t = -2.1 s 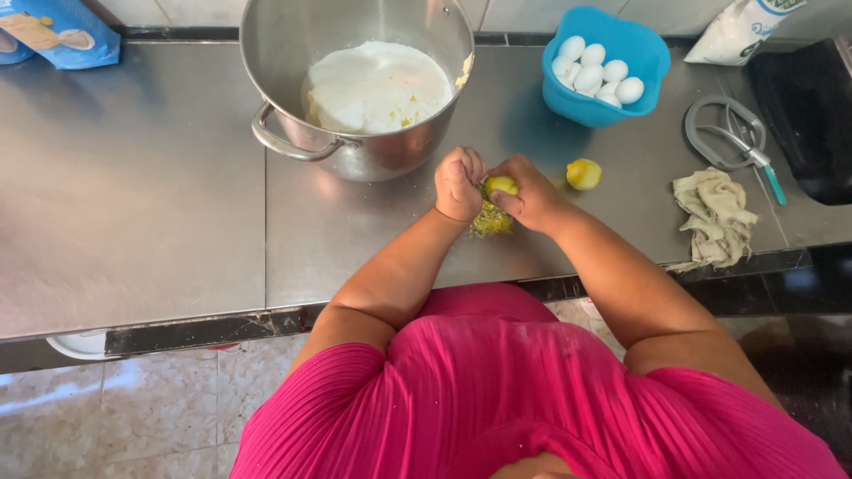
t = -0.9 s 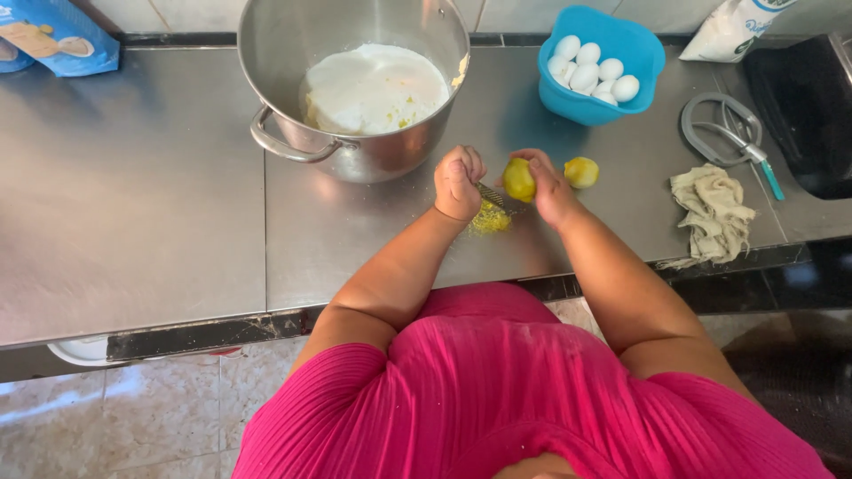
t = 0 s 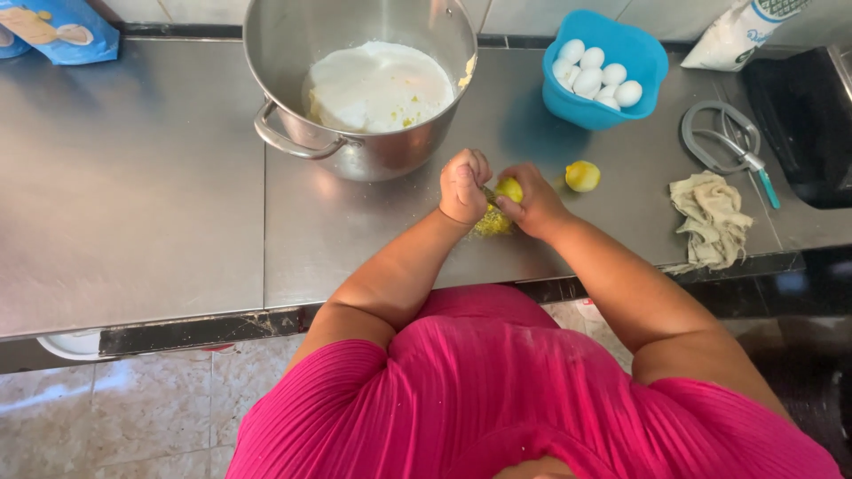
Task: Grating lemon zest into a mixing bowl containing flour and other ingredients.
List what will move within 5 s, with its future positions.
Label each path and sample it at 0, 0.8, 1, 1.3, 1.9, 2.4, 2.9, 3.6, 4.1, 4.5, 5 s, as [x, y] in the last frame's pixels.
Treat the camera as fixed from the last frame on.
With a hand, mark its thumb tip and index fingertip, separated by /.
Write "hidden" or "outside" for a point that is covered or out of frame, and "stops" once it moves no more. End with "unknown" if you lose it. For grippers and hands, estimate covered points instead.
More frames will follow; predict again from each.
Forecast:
right hand: [495, 195]/[502, 172] [504, 208]/[509, 182] [497, 197]/[503, 172] [494, 195]/[500, 172] [504, 208]/[509, 181] [510, 197]/[509, 170] [515, 185]/[518, 166] [499, 201]/[506, 178] [504, 199]/[512, 179] [504, 205]/[514, 186] [512, 192]/[516, 171]

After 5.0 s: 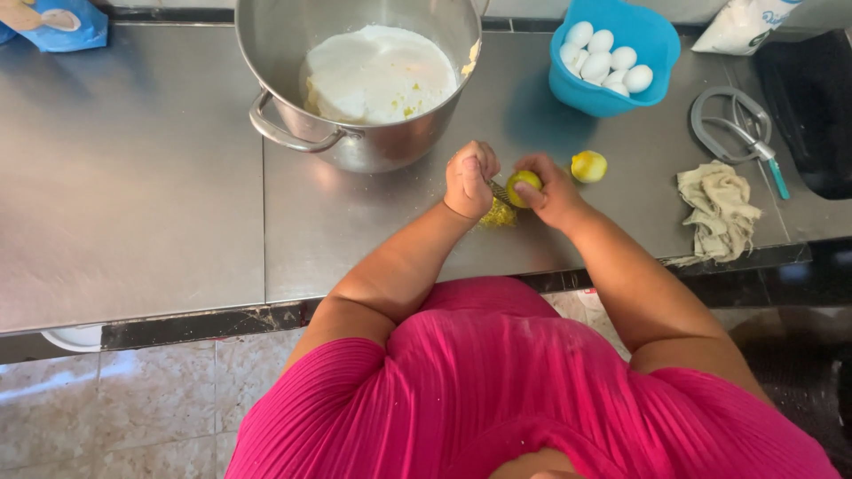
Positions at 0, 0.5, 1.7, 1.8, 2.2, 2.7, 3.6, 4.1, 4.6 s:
right hand: [516, 186]/[521, 165] [515, 173]/[511, 158] [499, 200]/[505, 172] [498, 199]/[507, 170] [501, 202]/[511, 172] [511, 208]/[527, 180] [549, 153]/[524, 165] [514, 187]/[518, 167] [511, 185]/[512, 167]

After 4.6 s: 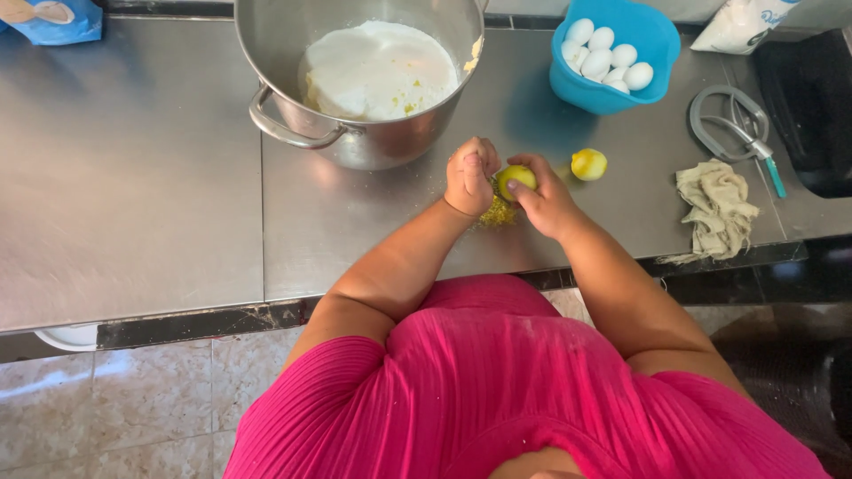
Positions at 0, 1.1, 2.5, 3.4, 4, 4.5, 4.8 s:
right hand: [512, 181]/[513, 163] [506, 186]/[512, 166] [513, 182]/[517, 161] [509, 188]/[514, 170] [508, 200]/[522, 161] [512, 178]/[519, 160] [506, 177]/[515, 158]

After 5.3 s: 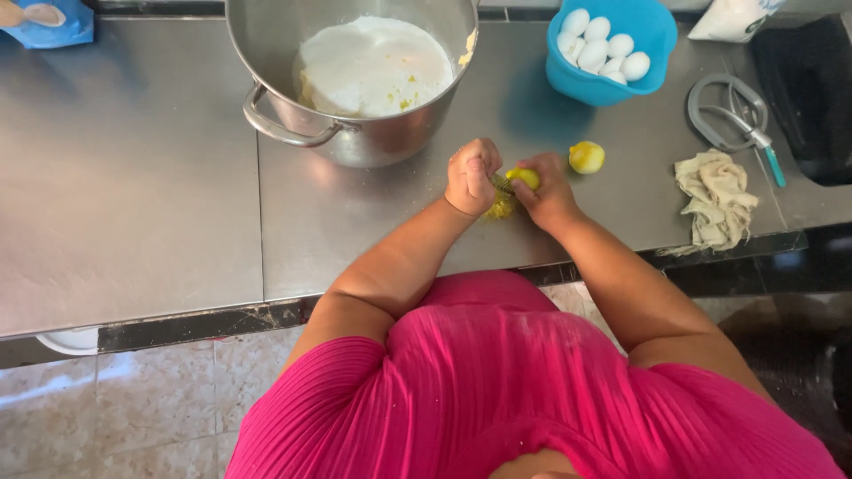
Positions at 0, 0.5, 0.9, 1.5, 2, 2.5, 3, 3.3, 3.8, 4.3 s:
right hand: [513, 180]/[520, 164] [505, 183]/[511, 169] [524, 178]/[520, 162] [511, 173]/[508, 159] [504, 174]/[509, 156] [511, 184]/[517, 166] [509, 182]/[511, 166] [512, 192]/[528, 143] [511, 175]/[506, 161] [508, 178]/[514, 158]

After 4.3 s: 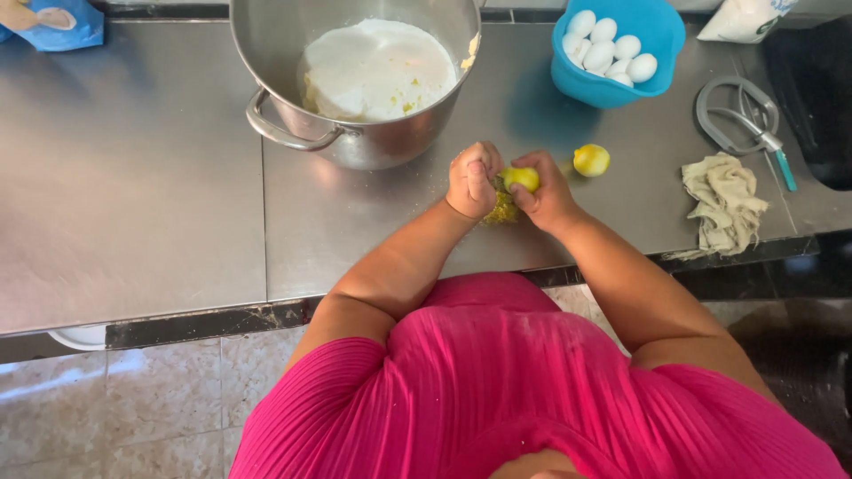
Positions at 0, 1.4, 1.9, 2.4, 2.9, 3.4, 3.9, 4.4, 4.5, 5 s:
right hand: [512, 183]/[518, 163] [516, 203]/[530, 164] [504, 185]/[512, 158] [510, 194]/[518, 163] [502, 198]/[513, 167] [520, 186]/[530, 157] [524, 184]/[528, 164] [515, 183]/[523, 168] stops

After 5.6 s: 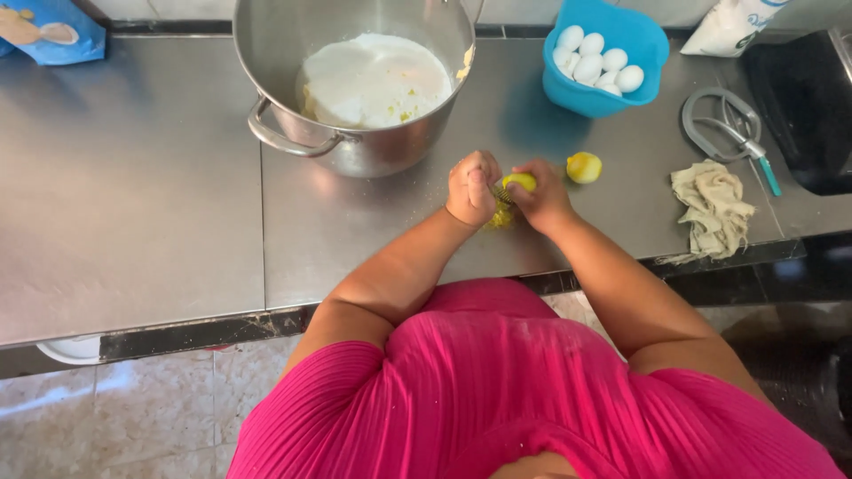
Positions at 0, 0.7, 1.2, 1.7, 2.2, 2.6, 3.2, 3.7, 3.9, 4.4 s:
yellow-green lemon: [518, 184] [522, 188] [517, 185] [515, 177] [513, 188] [519, 189] [515, 183] [559, 178] [578, 184] [641, 165]
small metal hand grater: [499, 193] [496, 186] [492, 189] [495, 183] [492, 188] [494, 186] [490, 184] [497, 186] [501, 181] [519, 191]
left hand: [471, 163]/[486, 182] [469, 158]/[483, 178] [467, 160]/[483, 178] [467, 165]/[484, 182] [462, 160]/[481, 179] [457, 157]/[477, 178] [454, 153]/[474, 174] [454, 147]/[475, 168] [457, 145]/[477, 165] [512, 172]/[499, 163]
right hand: [510, 177]/[518, 164] [530, 175]/[516, 168] [514, 185]/[511, 168] [509, 186]/[512, 166] [505, 192]/[512, 171] [507, 196]/[514, 175] [504, 195]/[508, 175] [557, 184]/[561, 161] [573, 201]/[581, 167] [630, 167]/[654, 158]

